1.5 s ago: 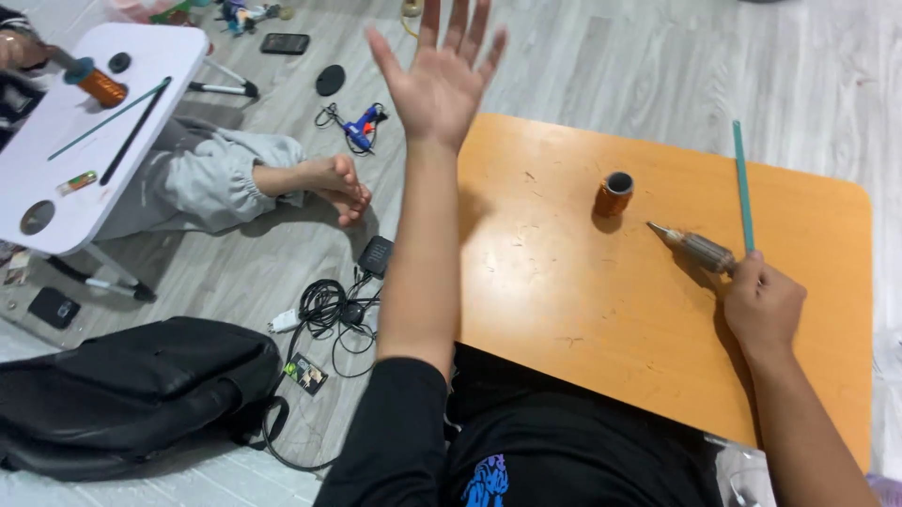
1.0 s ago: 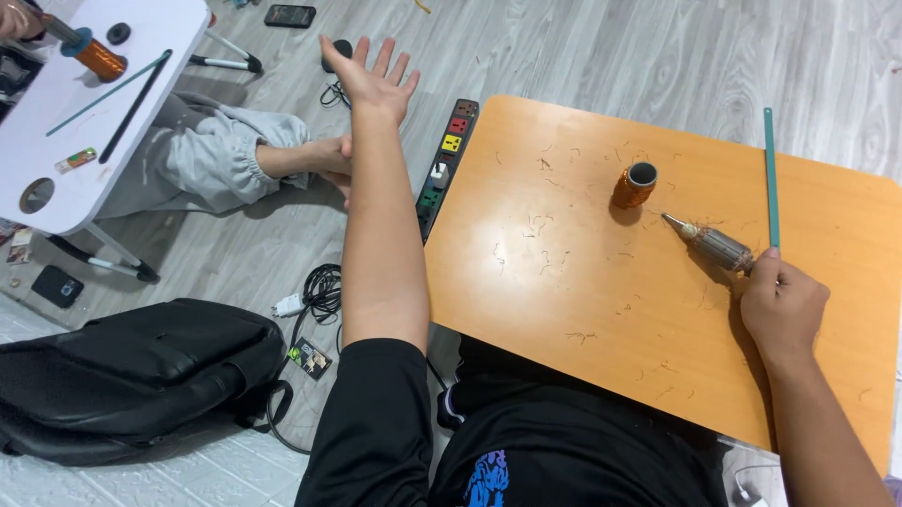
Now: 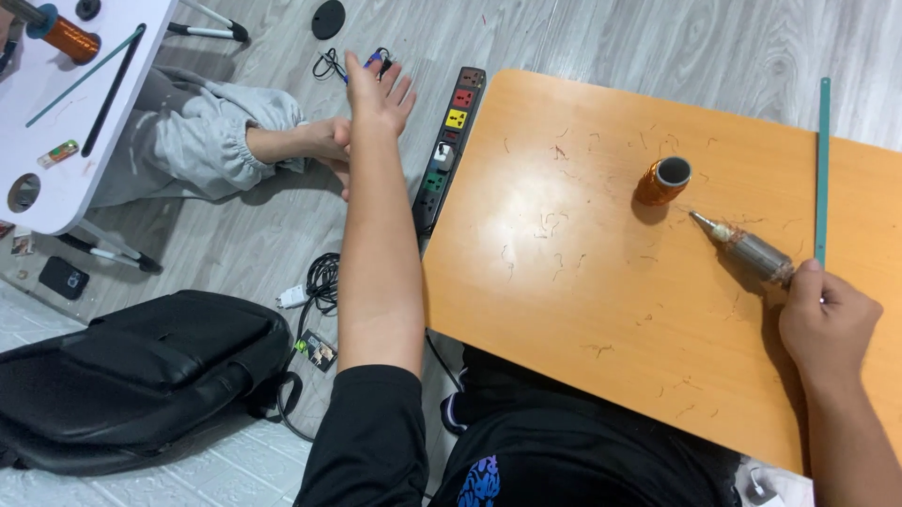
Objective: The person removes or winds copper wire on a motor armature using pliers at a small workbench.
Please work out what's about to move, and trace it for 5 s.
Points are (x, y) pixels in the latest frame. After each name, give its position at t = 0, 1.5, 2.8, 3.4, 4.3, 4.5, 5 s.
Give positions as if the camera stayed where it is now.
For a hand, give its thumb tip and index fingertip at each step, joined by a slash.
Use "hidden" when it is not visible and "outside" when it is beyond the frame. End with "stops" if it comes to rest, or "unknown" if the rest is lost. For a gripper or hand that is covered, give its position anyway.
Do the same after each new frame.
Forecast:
red-handled pliers: hidden (326, 10) (760, 250) (829, 279) (842, 292) (792, 292) (785, 289)
motor armature: (755, 255) (755, 255) (755, 255) (755, 255) (721, 265) (711, 259) (714, 257)
teal hacksaw blade: (822, 175) (828, 194) outside stops
left hand: (348, 57)/(379, 56) (318, 7)/(332, 23) (742, 277)/(716, 268) (728, 352)/(750, 238) (742, 283)/(745, 282) (731, 268)/(732, 273) (729, 293)/(743, 271)
right hand: (813, 264)/(805, 303) (802, 286)/(774, 307) (762, 282)/(814, 260) (823, 290)/(849, 298) (807, 298)/(831, 308) (770, 312)/(790, 303) (763, 313)/(788, 308)

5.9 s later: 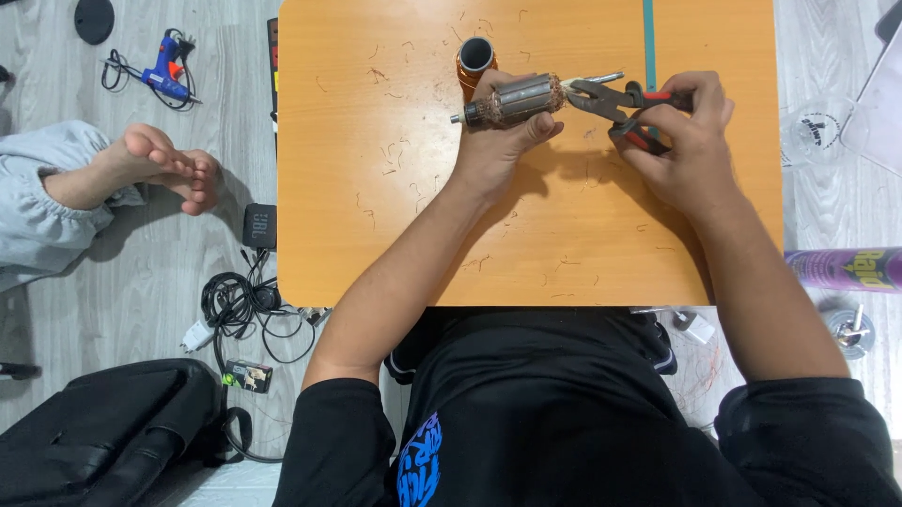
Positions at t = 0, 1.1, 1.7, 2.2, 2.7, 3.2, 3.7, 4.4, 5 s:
red-handled pliers: (624, 110) (633, 99) (701, 71) (747, 71) (736, 72) (653, 108) (613, 139) (613, 140) (624, 132)
motor armature: (523, 99) (548, 93) (617, 108) (642, 135) (605, 117) (555, 120) (548, 121) (547, 120) (574, 128)
left hand: (552, 120)/(531, 89) (538, 95)/(551, 84) (589, 139)/(592, 108) (607, 173)/(619, 131) (584, 123)/(613, 128) (586, 146)/(570, 141) (571, 137)/(566, 118) (566, 133)/(560, 113) (580, 151)/(577, 153)
right hand: (618, 137)/(634, 126) (620, 131)/(639, 121) (664, 107)/(659, 83) (684, 90)/(679, 81) (713, 91)/(670, 100) (630, 144)/(640, 151) (610, 177)/(617, 171) (632, 162)/(637, 162) (641, 149)/(659, 151)

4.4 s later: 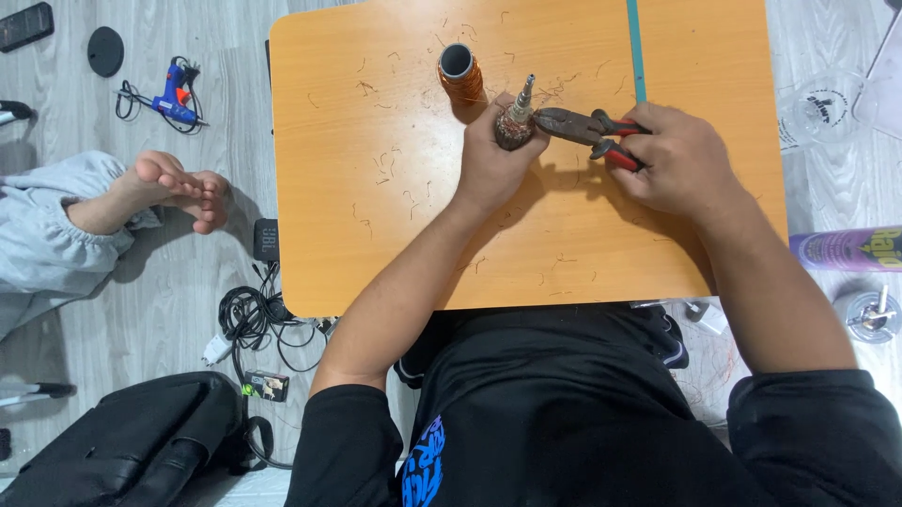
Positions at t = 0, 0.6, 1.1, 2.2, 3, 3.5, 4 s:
red-handled pliers: (598, 135) (608, 126) (596, 135) (575, 175) (575, 207) (575, 212) (578, 146)
motor armature: (514, 125) (533, 135) (523, 128) (506, 135) (509, 154) (507, 161) (507, 117)
left hand: (546, 134)/(538, 114) (558, 150)/(556, 153) (570, 150)/(568, 125) (549, 154)/(542, 127) (549, 196)/(540, 167) (548, 221)/(533, 186) (550, 149)/(545, 124)
right hand: (619, 155)/(624, 155) (627, 142)/(645, 142) (599, 156)/(616, 165) (553, 213)/(596, 224) (583, 264)/(628, 248) (600, 269)/(635, 246) (575, 201)/(615, 204)

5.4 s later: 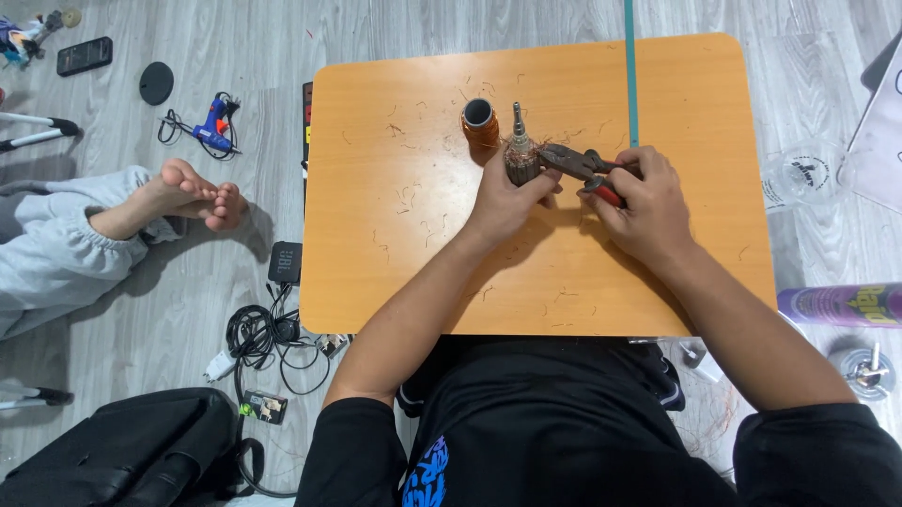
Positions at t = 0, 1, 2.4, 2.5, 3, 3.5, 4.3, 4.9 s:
red-handled pliers: (591, 172) (598, 171) (605, 184) (603, 185) (615, 178) (602, 182) (615, 173) (619, 162)
motor armature: (521, 161) (531, 176) (527, 179) (526, 178) (543, 189) (530, 175) (510, 160) (517, 158)
left hand: (555, 175)/(544, 160) (559, 196)/(550, 189) (549, 177)/(539, 168) (550, 179)/(540, 168) (562, 222)/(557, 205) (556, 174)/(549, 165) (545, 162)/(529, 161) (550, 167)/(533, 158)
right hand: (583, 185)/(614, 196) (617, 176)/(631, 193) (619, 189)/(618, 175) (617, 189)/(614, 178) (631, 176)/(631, 164) (613, 201)/(610, 189) (626, 181)/(638, 149) (621, 166)/(639, 190)

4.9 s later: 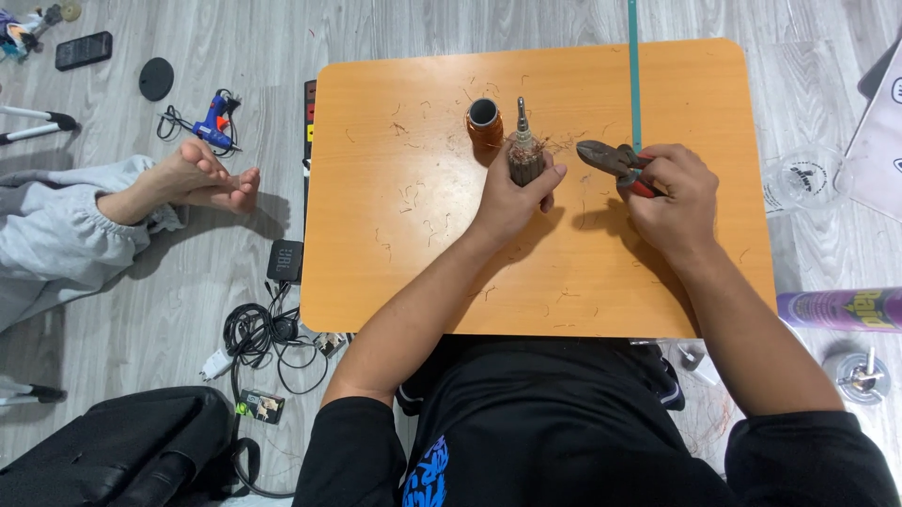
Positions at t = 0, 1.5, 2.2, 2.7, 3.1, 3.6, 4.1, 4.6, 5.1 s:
red-handled pliers: (624, 166) (591, 173) (593, 171) (593, 172) (599, 176) (611, 168) (623, 173) (638, 155) (595, 178)
motor armature: (524, 159) (523, 158) (524, 157) (522, 155) (529, 161) (544, 170) (528, 160) stops
left hand: (557, 169)/(541, 159) (550, 168)/(543, 142) (547, 169)/(538, 151) (548, 166)/(538, 149) (552, 169)/(545, 152) (563, 185)/(566, 175) (557, 178)/(548, 161) (551, 170)/(541, 154) (555, 174)/(546, 151)
right hand: (626, 170)/(644, 195) (588, 200)/(598, 194) (591, 201)/(604, 194) (598, 201)/(625, 180) (612, 208)/(613, 176) (630, 192)/(628, 167) (623, 187)/(639, 160) (623, 167)/(646, 193) (586, 204)/(607, 207)

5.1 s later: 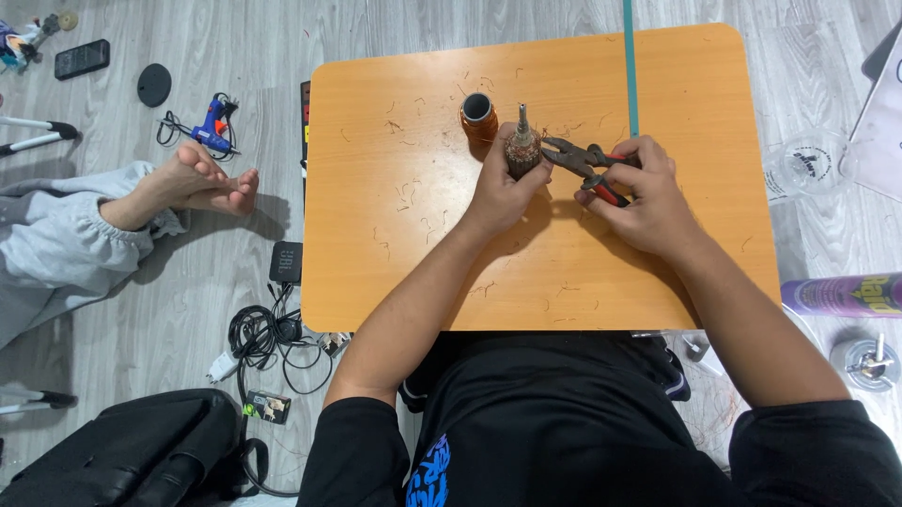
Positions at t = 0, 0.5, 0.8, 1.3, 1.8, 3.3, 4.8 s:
red-handled pliers: (589, 168) (592, 167) (590, 167) (590, 165) (595, 162) (621, 151) (639, 152)
left hand: (548, 165)/(538, 142) (557, 158)/(538, 138) (551, 168)/(532, 138) (546, 158)/(530, 133) (549, 157)/(530, 134) (538, 142)/(522, 131) (549, 150)/(545, 132)
right hand: (581, 194)/(602, 197) (585, 185)/(612, 190) (586, 186)/(611, 188) (584, 186)/(608, 189) (605, 181)/(629, 187) (609, 175)/(631, 190) (619, 174)/(643, 197)

